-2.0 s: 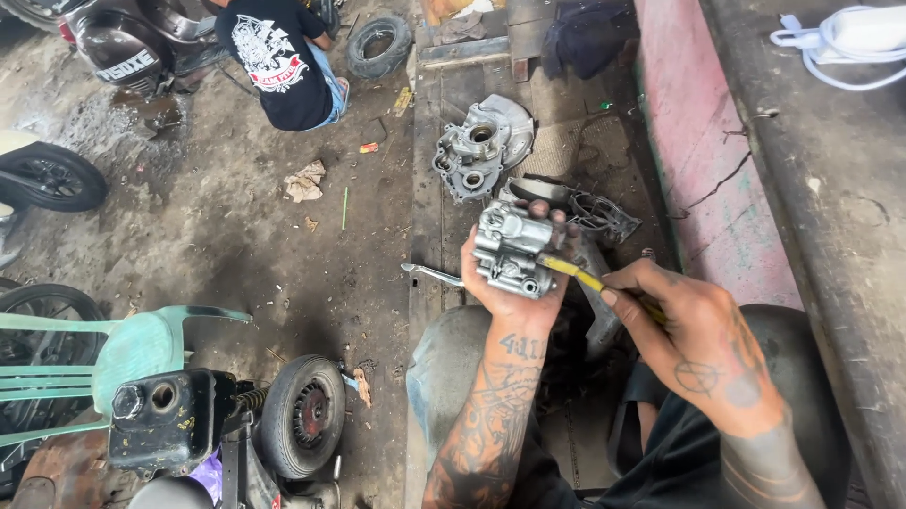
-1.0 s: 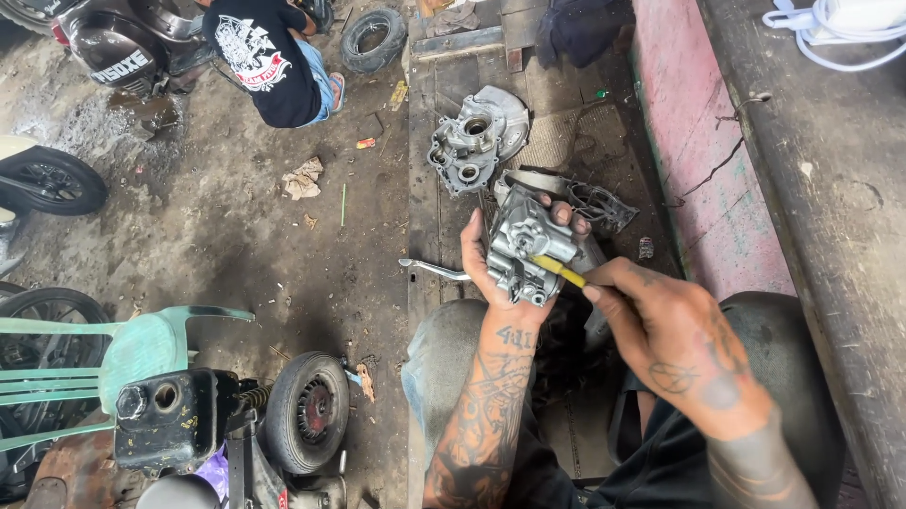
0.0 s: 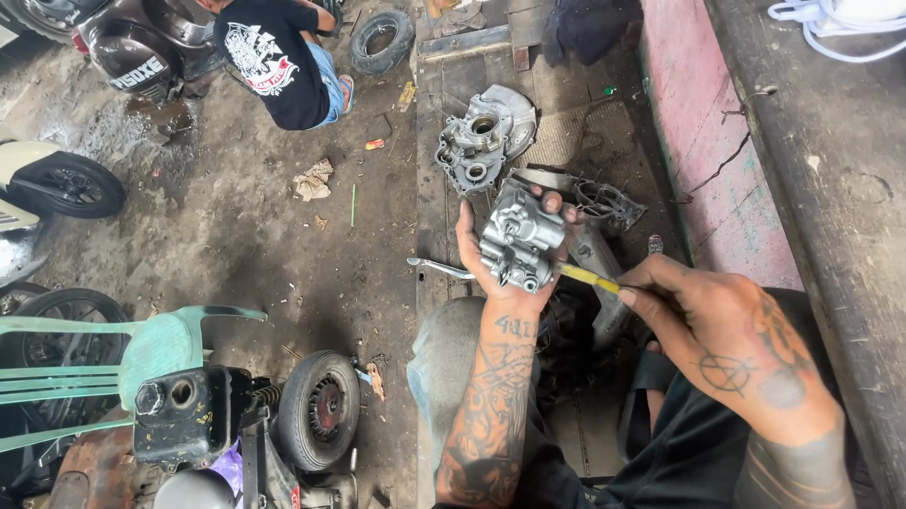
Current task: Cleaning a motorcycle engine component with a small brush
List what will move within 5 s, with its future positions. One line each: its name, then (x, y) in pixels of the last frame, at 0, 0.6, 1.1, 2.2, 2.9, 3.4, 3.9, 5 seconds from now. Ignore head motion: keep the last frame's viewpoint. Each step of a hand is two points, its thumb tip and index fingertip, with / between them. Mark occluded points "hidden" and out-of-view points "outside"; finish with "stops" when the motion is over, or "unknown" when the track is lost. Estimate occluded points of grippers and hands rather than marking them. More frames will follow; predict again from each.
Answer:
silver metal carburetor: (521, 240) (539, 252) (531, 242) (532, 242) (533, 243) (538, 244) (539, 248) (535, 234)
small yellow-handled brush: (609, 286) (594, 286) (574, 267) (605, 250) (602, 261) (596, 252) (590, 254) (589, 246)
left hand: (463, 205)/(532, 196) (479, 212)/(563, 212) (468, 212)/(531, 199) (478, 212)/(541, 203) (483, 212)/(545, 202) (482, 209)/(546, 200) (487, 213)/(551, 200) (473, 214)/(527, 197)
right hand: (626, 301)/(628, 302) (605, 289)/(614, 310) (586, 285)/(592, 283) (622, 255)/(609, 256) (615, 259)/(610, 264) (605, 256)/(597, 256) (598, 256)/(594, 261) (595, 254)/(595, 245)

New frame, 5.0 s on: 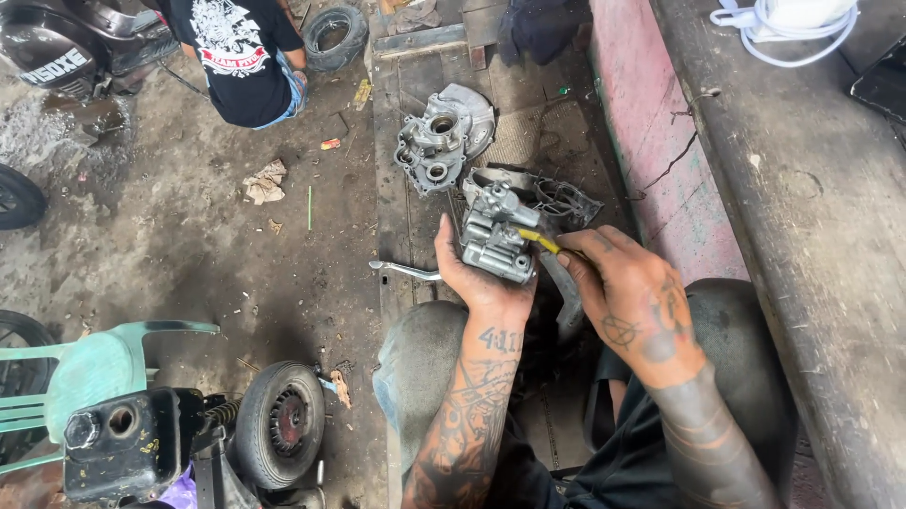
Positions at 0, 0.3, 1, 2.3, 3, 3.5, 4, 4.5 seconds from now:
small yellow-handled brush: (552, 246) (549, 239) (556, 242) (611, 243) (562, 237) (628, 215) (604, 236) (583, 248)
left hand: (435, 215)/(489, 197) (456, 206)/(503, 199) (459, 208)/(496, 203) (486, 231)/(518, 200) (475, 221)/(513, 203) (465, 219)/(489, 204) (464, 225)/(489, 212) (460, 209)/(488, 200)
right hand: (559, 254)/(558, 245) (565, 252)/(555, 241) (570, 253)/(558, 240) (632, 256)/(629, 238) (574, 249)/(568, 238) (644, 226)/(638, 218) (615, 235)/(611, 231) (599, 240)/(585, 239)

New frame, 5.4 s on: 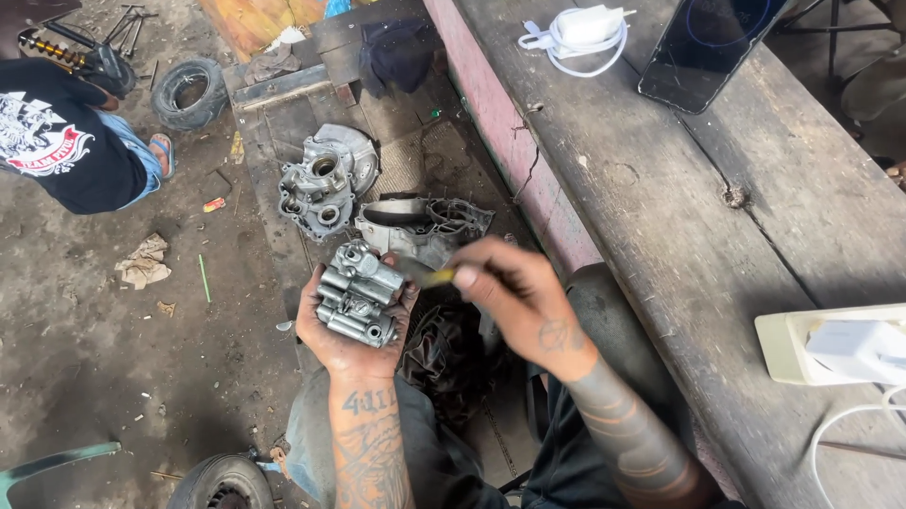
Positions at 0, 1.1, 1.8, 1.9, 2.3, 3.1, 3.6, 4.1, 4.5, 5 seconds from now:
silver metal carburetor: (360, 294) (358, 299) (358, 305) (357, 305) (354, 306) (359, 292) (359, 289) (373, 285) (325, 304) (341, 298)
small yellow-handled brush: (443, 276) (425, 285) (417, 297) (419, 288) (391, 264) (438, 250) (418, 275) (402, 280) (372, 294) (380, 289)
left hand: (315, 265)/(358, 254) (300, 305)/(335, 257) (302, 313)/(339, 259) (303, 313)/(339, 259) (299, 311)/(330, 261) (303, 286)/(342, 246) (318, 279)/(362, 246) (321, 288)/(349, 247) (263, 305)/(297, 262) (276, 300)/(317, 259)
right hand: (459, 266)/(445, 261) (445, 293)/(420, 244) (428, 315)/(396, 275) (421, 307)/(390, 270) (421, 302)/(391, 265) (453, 265)/(429, 242) (426, 283)/(409, 269) (437, 290)/(417, 284) (407, 302)/(381, 295) (416, 302)/(389, 290)

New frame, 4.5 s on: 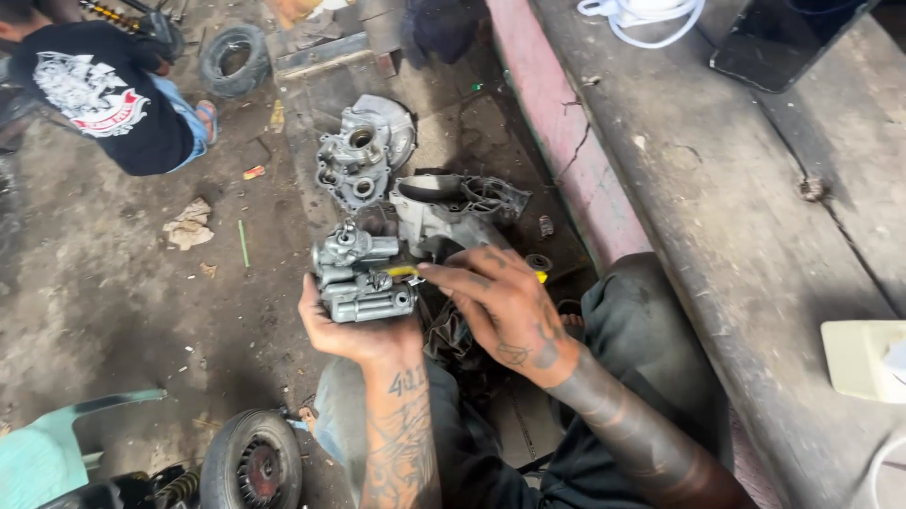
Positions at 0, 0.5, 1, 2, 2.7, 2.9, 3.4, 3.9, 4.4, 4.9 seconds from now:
silver metal carburetor: (362, 277) (378, 272) (390, 268) (400, 259) (398, 259) (398, 256) (392, 251) (397, 258) stops
small yellow-handled brush: (411, 270) (418, 266) (419, 261) (431, 255) (423, 261) (444, 258) (432, 248) (436, 254) (444, 254) (446, 251)
left hand: (303, 275)/(337, 234) (316, 271)/(356, 232) (336, 264)/(372, 227) (361, 251)/(399, 223) (339, 256)/(376, 227) (352, 247)/(390, 219) (348, 254)/(380, 220) (334, 247)/(370, 231) (329, 253)/(360, 234) (338, 269)/(359, 229)
right hand: (445, 280)/(420, 272) (454, 281)/(428, 268) (454, 272)/(431, 264) (467, 272)/(443, 266) (451, 277)/(436, 273) (463, 267)/(452, 259) (460, 262)/(445, 256) (451, 261)/(439, 253) (447, 263)/(443, 253) (455, 262)/(445, 245)

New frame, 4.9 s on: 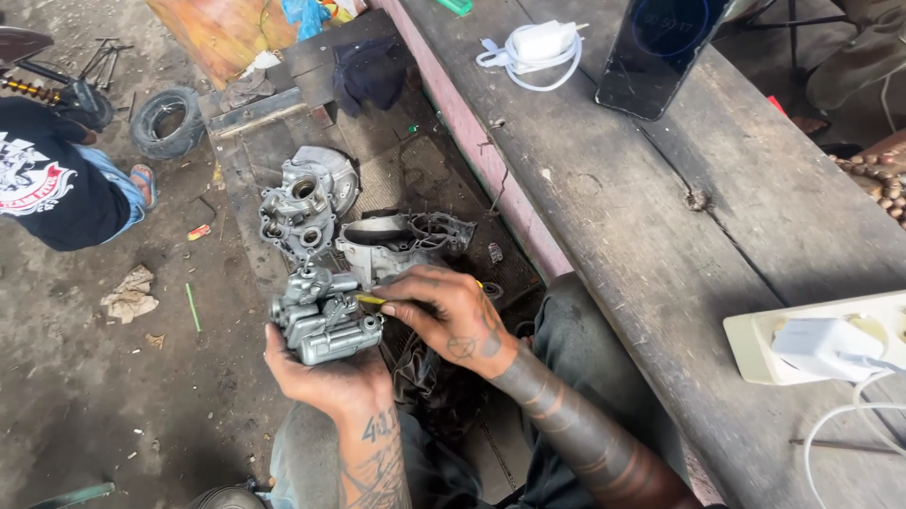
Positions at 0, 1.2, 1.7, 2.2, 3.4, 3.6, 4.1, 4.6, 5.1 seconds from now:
silver metal carburetor: (327, 317) (317, 334) (323, 333) (340, 331) (328, 324) (338, 325) (357, 321) (346, 311) (347, 302)
small yellow-handled brush: (377, 300) (391, 325) (361, 334) (398, 326) (388, 319) (389, 318) (387, 314) (395, 297) (414, 277)
left hand: (270, 331)/(290, 287) (255, 328)/(301, 286) (264, 324)/(318, 286) (285, 318)/(342, 282) (274, 319)/(318, 271) (284, 320)/(339, 274) (305, 318)/(351, 273) (296, 327)/(322, 279) (299, 315)/(329, 275)
right hand: (386, 309)/(375, 294) (417, 327)/(400, 317) (388, 338)/(369, 324) (403, 339)/(406, 322) (398, 326)/(414, 334) (399, 326)/(406, 327) (387, 318)/(398, 336) (401, 301)/(406, 312) (422, 285)/(424, 295)

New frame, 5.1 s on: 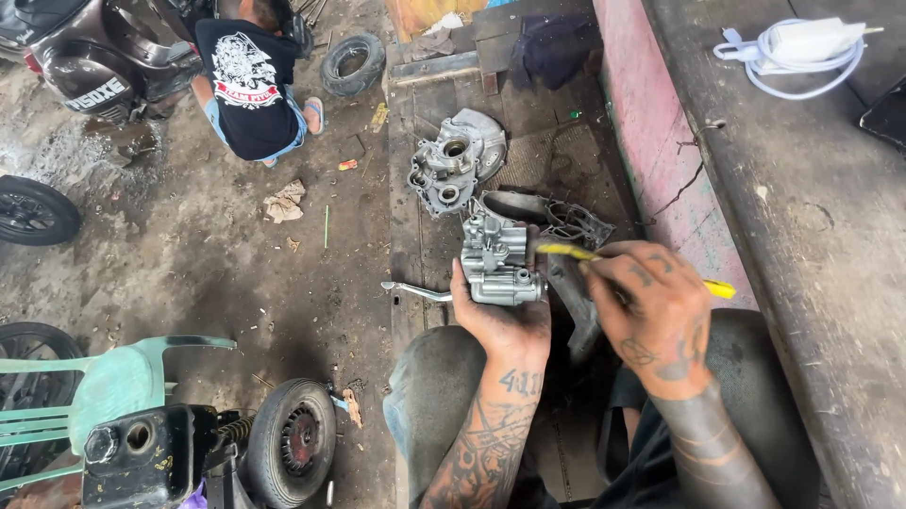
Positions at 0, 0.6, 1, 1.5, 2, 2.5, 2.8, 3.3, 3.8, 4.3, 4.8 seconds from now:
silver metal carburetor: (500, 259) (491, 282) (489, 281) (465, 279) (488, 302) (521, 305) (518, 311) (514, 337) (514, 329) (516, 325) (588, 320)
small yellow-handled brush: (585, 254) (568, 277) (549, 281) (604, 250) (571, 280) (573, 281) (555, 300) (589, 309) (596, 308) (584, 269) (611, 252)
left hand: (457, 257)/(489, 229) (439, 270)/(484, 231) (442, 280)/(467, 239) (425, 284)/(444, 247) (493, 333)/(472, 279) (533, 346)/(505, 290) (523, 355)/(499, 298) (491, 361)/(503, 301) (488, 345)/(499, 287) (539, 367)/(513, 307) (617, 396)/(549, 271)
right hand: (589, 265)/(590, 275) (584, 283)/(573, 282) (563, 294)/(557, 281) (607, 265)/(610, 252) (602, 306)/(587, 283) (596, 305)/(587, 284) (585, 327)/(573, 306) (618, 333)/(609, 314) (626, 333)/(611, 316) (589, 279)/(570, 258) (636, 268)/(598, 254)

